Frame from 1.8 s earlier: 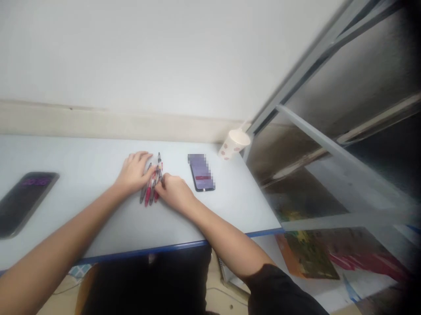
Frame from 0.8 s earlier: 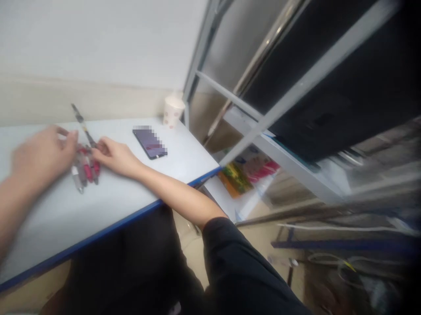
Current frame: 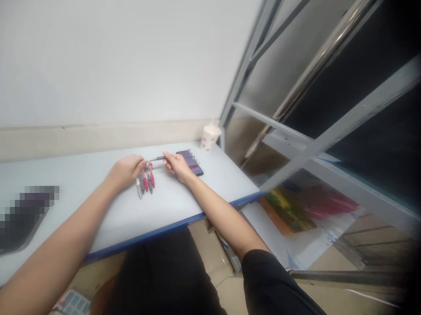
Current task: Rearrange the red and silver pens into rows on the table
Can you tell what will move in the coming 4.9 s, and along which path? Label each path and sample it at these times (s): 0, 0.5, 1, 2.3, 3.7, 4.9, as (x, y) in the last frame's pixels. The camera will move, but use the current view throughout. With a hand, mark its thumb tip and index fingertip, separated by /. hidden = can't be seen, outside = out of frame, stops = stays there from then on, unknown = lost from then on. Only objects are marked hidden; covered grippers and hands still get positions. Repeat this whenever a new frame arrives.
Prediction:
black and silver pen: (155, 159) (154, 167) (154, 165) (161, 157) (155, 163) (151, 168)
left hand: (144, 162)/(143, 168) (149, 164)/(143, 177) (148, 163)/(143, 175) (156, 165)/(152, 167) (152, 167)/(150, 165) (151, 172)/(150, 172)
right hand: (161, 151)/(164, 165) (156, 171)/(160, 174) (158, 166)/(159, 166) (174, 144)/(174, 140) (160, 156)/(168, 166) (156, 163)/(164, 174)

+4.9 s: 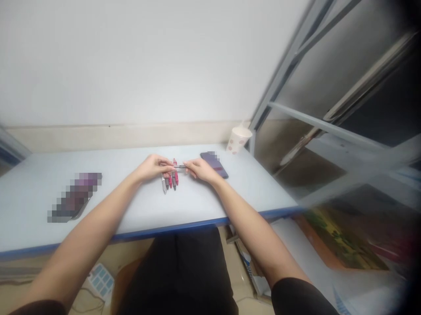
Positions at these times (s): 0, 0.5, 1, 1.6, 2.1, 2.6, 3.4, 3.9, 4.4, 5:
black and silver pen: (176, 166) (174, 161) (172, 159) (176, 164) (185, 169) (190, 167) (188, 168) (186, 170) (189, 172) (189, 172)
red and silver pen: (176, 174) (176, 174) (176, 174) (176, 174) (176, 174) (180, 171) (180, 168) (177, 164) (174, 161) (162, 151)
left hand: (177, 170)/(175, 170) (170, 154)/(166, 155) (171, 149)/(167, 153) (175, 154)/(172, 158) (177, 160)/(175, 160) (182, 172)/(176, 167) (182, 172)/(176, 174) (177, 169)/(173, 173) (174, 168)/(171, 173) (167, 158)/(168, 162)
right hand: (182, 162)/(188, 173) (180, 163)/(185, 168) (179, 166)/(187, 173) (178, 164)/(178, 172) (181, 168)/(182, 155) (187, 164)/(188, 151) (184, 163)/(186, 153) (185, 165)/(183, 156) stops

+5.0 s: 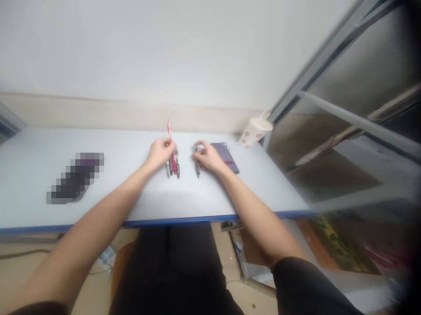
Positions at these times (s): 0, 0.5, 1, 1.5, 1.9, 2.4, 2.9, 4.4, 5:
red and silver pen: (170, 137) (177, 149) (176, 149) (176, 154) (180, 155) (175, 148) (180, 149) (196, 150) (192, 146)
left hand: (175, 145)/(175, 150) (182, 153)/(167, 130) (181, 153)/(167, 130) (180, 151)/(174, 132) (184, 156)/(179, 138) (175, 140)/(168, 128) (176, 138)/(173, 131) (180, 145)/(176, 152) (179, 140)/(173, 149)
right hand: (196, 157)/(193, 147) (194, 153)/(194, 144) (194, 151)/(195, 143) (191, 152)/(193, 143) (192, 152)/(193, 144) (194, 159)/(199, 154) (197, 157)/(202, 161) (195, 151)/(197, 153) (198, 145)/(199, 153)

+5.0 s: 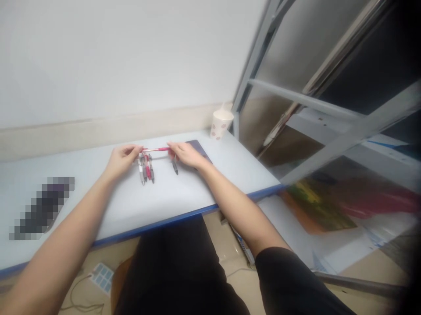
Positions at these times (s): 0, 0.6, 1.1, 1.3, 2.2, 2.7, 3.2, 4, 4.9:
red and silver pen: (156, 150) (163, 143) (162, 145) (160, 147) (159, 150) (172, 167) (172, 162) (163, 147) (163, 157)
left hand: (145, 147)/(143, 156) (154, 154)/(152, 155) (155, 152)/(155, 156) (153, 152)/(153, 153) (150, 149)/(150, 150) (161, 162)/(161, 159) (153, 157)/(148, 160) (156, 164)/(152, 164) (153, 165)/(150, 170)
right hand: (165, 147)/(170, 155) (179, 130)/(180, 129) (173, 138)/(173, 136) (170, 139)/(177, 149) (166, 145)/(178, 157) (163, 162)/(159, 156) (167, 156)/(165, 145) (156, 141)/(159, 133) (156, 148)/(158, 144)

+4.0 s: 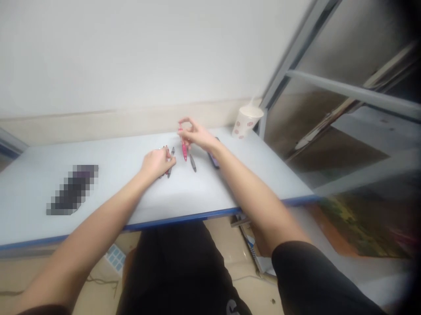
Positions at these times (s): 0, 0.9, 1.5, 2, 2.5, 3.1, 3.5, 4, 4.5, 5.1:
red and silver pen: (183, 143) (183, 153) (186, 157) (186, 157) (187, 160) stops
black and silver pen: (171, 163) (171, 163) (169, 162) (172, 159) (168, 152) (165, 138) (178, 149) (183, 148) (180, 147) (178, 146)
left hand: (173, 159)/(169, 159) (171, 160)/(167, 165) (170, 158)/(168, 162) (174, 155)/(172, 159) (171, 150)/(168, 143) (160, 134)/(153, 136) (168, 149)/(163, 158) (169, 150)/(161, 161) (166, 148)/(160, 159) (166, 145)/(160, 157)
right hand: (177, 135)/(180, 128) (176, 143)/(178, 139) (179, 144)/(181, 141) (179, 143)/(181, 140) (180, 146)/(182, 145) (171, 143)/(182, 155) (177, 147)/(187, 154) (180, 151)/(183, 150) (180, 149)/(183, 148) (180, 138)/(185, 140)

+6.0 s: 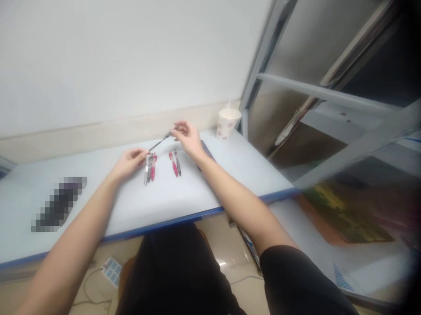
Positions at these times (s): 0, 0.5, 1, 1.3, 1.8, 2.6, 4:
black and silver pen: (159, 144) (159, 144) (155, 153) (152, 151) (153, 154) (152, 155) (149, 148)
left hand: (151, 153)/(149, 158) (151, 153)/(150, 158) (152, 155)/(149, 158) (148, 154)/(144, 153) (151, 155)/(145, 154) (155, 156)/(149, 155) (140, 141)/(142, 144)
right hand: (169, 130)/(173, 126) (170, 131)/(175, 128) (161, 145)/(170, 155) (159, 151)/(165, 152) (159, 149)/(164, 153) (160, 150)/(167, 157) (152, 153)/(161, 152)

